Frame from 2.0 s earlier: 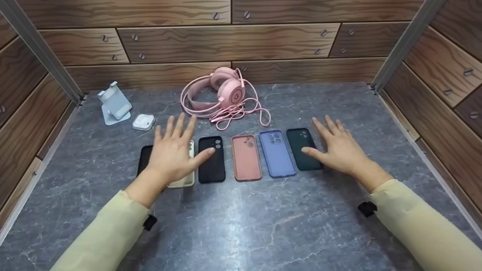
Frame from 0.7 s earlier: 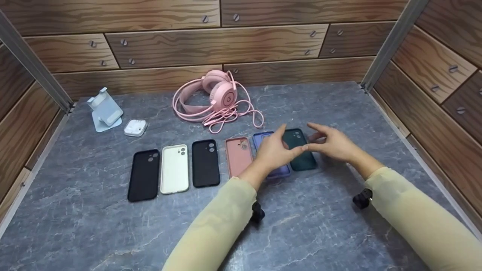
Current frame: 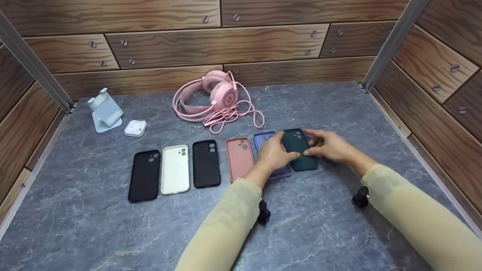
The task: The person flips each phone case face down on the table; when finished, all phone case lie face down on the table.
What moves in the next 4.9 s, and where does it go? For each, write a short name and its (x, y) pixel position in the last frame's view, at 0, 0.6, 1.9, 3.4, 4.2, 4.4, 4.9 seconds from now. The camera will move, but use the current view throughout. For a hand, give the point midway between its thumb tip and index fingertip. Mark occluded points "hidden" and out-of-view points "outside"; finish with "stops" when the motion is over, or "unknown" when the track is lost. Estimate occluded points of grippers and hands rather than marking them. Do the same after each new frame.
left hand: (296, 145) (294, 148) (298, 142) (305, 140) (311, 142) stops
right hand: (309, 144) (308, 145) (309, 145) (311, 134) stops

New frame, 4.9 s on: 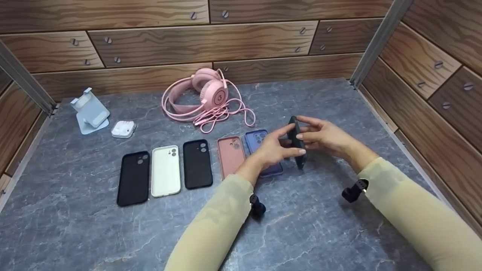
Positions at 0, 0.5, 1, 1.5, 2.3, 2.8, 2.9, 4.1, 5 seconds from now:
left hand: (305, 141) (306, 140) (304, 136) (293, 133) (291, 136) (291, 138) (290, 138) (291, 144) (293, 140)
right hand: (303, 130) (305, 130) (308, 128) (310, 125) (310, 133) (308, 136) (308, 137) (307, 141) (307, 141)

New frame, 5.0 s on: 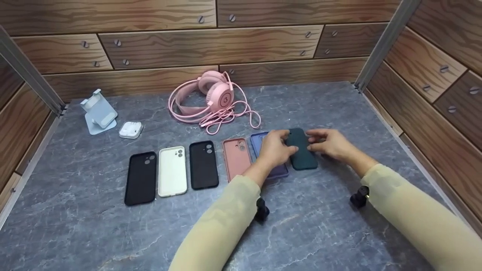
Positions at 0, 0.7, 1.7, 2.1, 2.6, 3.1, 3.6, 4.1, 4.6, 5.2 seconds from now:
left hand: (298, 142) (270, 136) (263, 150) (264, 152) (267, 153) (266, 154) (265, 152) (266, 149) stops
right hand: (312, 144) (295, 143) (283, 149) stops

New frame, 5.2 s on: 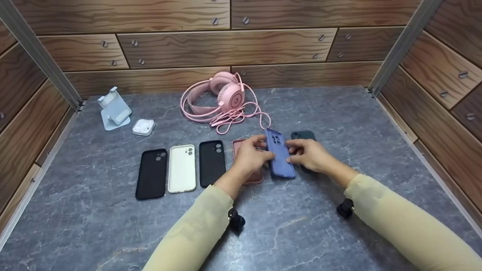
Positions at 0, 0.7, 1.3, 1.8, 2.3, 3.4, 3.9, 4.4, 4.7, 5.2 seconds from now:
left hand: (277, 148) (278, 148) (279, 148) (281, 147) (284, 148) (289, 150) (290, 150) (293, 150) (294, 150) (286, 146)
right hand: (292, 154) (294, 152) (289, 151) (289, 144) (289, 141) (289, 140) (289, 140) (292, 140) (294, 140) (296, 136)

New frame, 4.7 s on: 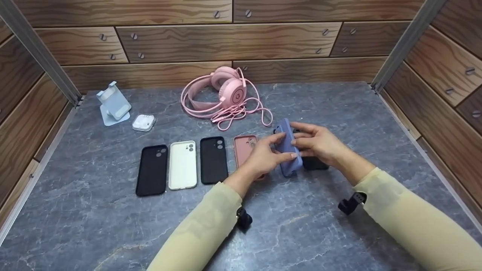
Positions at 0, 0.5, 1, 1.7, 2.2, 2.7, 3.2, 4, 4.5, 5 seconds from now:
lavender blue phone case: (288, 147) (288, 143) (286, 140) (284, 143) (283, 145) (283, 148) (283, 150) stops
left hand: (296, 147) (289, 143) (284, 142) (278, 143) (278, 145) (280, 147) (280, 150) (279, 151) (276, 146) (249, 144)
right hand: (296, 136) (299, 132) (299, 130) (299, 137) (297, 141) (297, 144) (297, 146) (296, 148) (297, 145) (280, 147)

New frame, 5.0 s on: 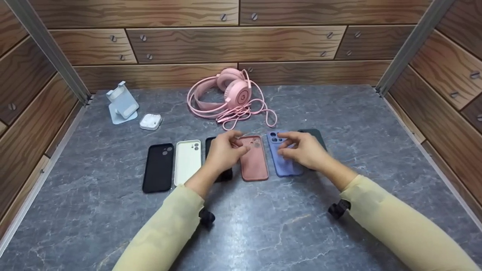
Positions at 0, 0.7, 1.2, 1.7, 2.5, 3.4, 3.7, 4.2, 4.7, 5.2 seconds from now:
left hand: (253, 144) (249, 152) (251, 155) (251, 156) (251, 156) (248, 152) (248, 150) (249, 149) (253, 148) (253, 147)
right hand: (284, 147) (270, 154) stops

